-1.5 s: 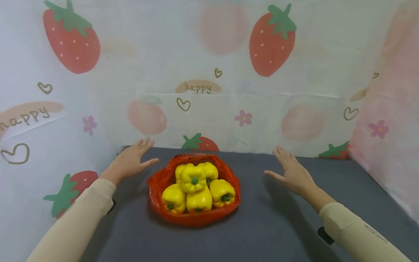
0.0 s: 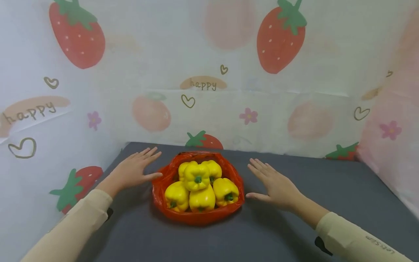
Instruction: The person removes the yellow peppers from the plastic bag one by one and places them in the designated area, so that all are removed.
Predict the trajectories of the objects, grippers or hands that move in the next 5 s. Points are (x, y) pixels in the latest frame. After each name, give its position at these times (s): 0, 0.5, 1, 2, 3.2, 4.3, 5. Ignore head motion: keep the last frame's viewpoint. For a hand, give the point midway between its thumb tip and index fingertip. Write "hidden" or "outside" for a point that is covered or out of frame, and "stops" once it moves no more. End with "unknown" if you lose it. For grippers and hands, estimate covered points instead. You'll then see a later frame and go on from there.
left hand: (163, 162) (157, 165) (157, 168) (161, 174) (163, 169) stops
right hand: (242, 177) (228, 178) (222, 178) (206, 176) (196, 170) stops

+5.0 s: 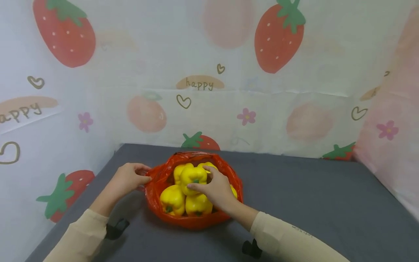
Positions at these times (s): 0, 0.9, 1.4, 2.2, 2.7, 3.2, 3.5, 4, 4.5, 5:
yellow bell pepper: (193, 179) (205, 175) (231, 173) (263, 166) (271, 166) (275, 170) (276, 172) (274, 174) stops
right hand: (194, 171) (205, 168) (229, 167) (259, 161) (267, 160) (271, 163) (271, 166) (270, 167) (268, 169) (270, 172)

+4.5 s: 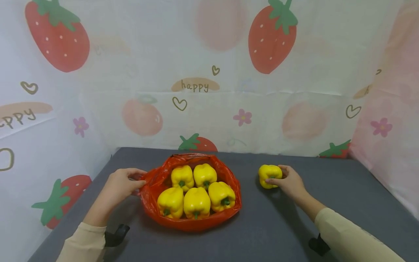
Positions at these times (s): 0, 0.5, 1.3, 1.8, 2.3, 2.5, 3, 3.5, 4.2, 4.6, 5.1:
right hand: (266, 169) (268, 171) (268, 172) (268, 167) (258, 171) (253, 173) (239, 176) (229, 178) (219, 185) (217, 187) (215, 189)

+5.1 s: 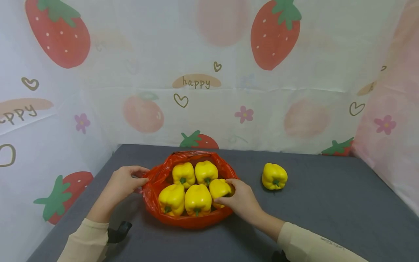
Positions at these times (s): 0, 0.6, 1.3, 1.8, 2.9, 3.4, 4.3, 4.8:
yellow bell pepper: (221, 192) (221, 192) (225, 186) (236, 174) (273, 168) (291, 167) (308, 169) (311, 170)
right hand: (216, 186) (216, 186) (222, 178) (234, 166) (268, 159) (285, 158) (303, 160) (304, 160)

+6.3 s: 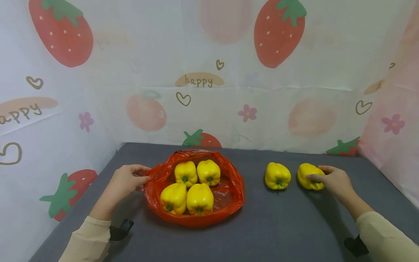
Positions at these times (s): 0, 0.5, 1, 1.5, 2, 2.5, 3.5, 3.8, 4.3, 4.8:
right hand: (304, 167) (303, 167) (281, 160) (245, 165) (225, 170) (212, 175) (203, 184) (202, 186) (202, 189) (202, 190)

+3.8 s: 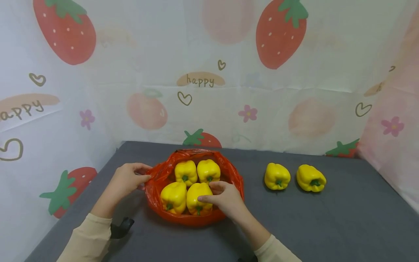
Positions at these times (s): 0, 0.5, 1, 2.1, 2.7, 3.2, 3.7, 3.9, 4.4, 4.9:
yellow bell pepper: (199, 199) (199, 198) (199, 199) (211, 189) (232, 185) (255, 182) (276, 182) (283, 182) (303, 177) (326, 174)
right hand: (202, 185) (202, 188) (202, 189) (214, 179) (233, 174) (255, 172) (275, 173) (281, 172) (302, 167) (323, 165)

